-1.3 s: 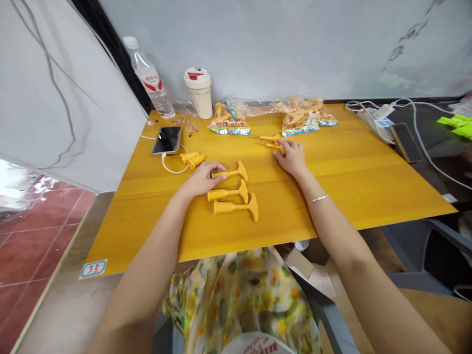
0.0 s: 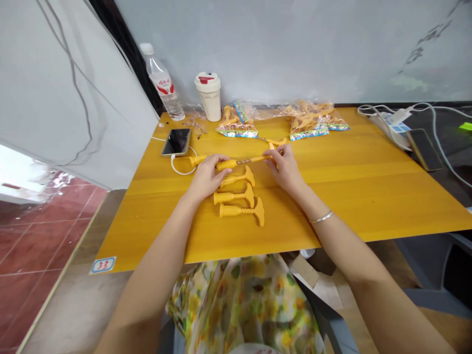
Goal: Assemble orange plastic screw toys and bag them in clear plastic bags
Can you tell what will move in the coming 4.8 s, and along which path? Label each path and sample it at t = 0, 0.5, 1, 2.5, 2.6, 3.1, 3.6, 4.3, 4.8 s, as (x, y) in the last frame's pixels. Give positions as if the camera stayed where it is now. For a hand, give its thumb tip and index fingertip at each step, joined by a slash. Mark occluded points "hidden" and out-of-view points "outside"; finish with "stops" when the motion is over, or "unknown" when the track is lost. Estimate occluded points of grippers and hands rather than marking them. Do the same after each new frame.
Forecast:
orange T-handle screw with metal spiral: (260, 158) (254, 164) (256, 171) (246, 169) stops
orange plastic sleeve: (226, 164) (226, 165) (231, 169) (226, 176) (226, 176) (226, 176) (226, 176) (226, 176) hidden
orange T-handle screw with metal spiral: (277, 143) (277, 143) (277, 143) (275, 144) (276, 144) (272, 146) (268, 157) (267, 163) (259, 170)
orange plastic sleeve: (198, 159) (198, 159) (198, 159) (202, 158) (201, 158) (215, 153) (221, 160) (228, 164) (233, 170)
left hand: (230, 169)/(229, 162) (232, 168)/(231, 161) (239, 173)/(234, 166) (213, 162)/(211, 153) (207, 164)/(204, 152) (217, 159)/(214, 151) (226, 163)/(223, 157) (232, 168)/(231, 161) (241, 174)/(240, 165)
right hand: (267, 160)/(262, 155) (256, 174)/(250, 156) (266, 154)/(254, 163) (280, 153)/(280, 140) (279, 153)/(277, 145) (274, 156)/(273, 150) (279, 143)/(272, 154) (282, 140)/(271, 157) (270, 149)/(262, 161)

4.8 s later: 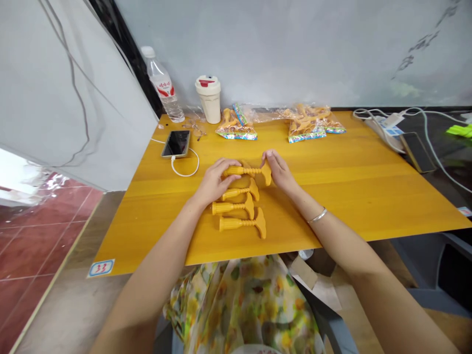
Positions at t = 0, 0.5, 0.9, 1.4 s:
orange T-handle screw with metal spiral: (259, 171) (256, 168) (252, 160) (253, 162)
orange plastic sleeve: (233, 171) (230, 169) (225, 166) (229, 167)
left hand: (241, 176)/(240, 167) (239, 172)/(236, 164) (236, 167)/(232, 161) (235, 168)/(232, 162)
right hand: (270, 151)/(262, 163) (261, 157)/(257, 181) (261, 159)/(251, 151) (262, 153)/(253, 176)

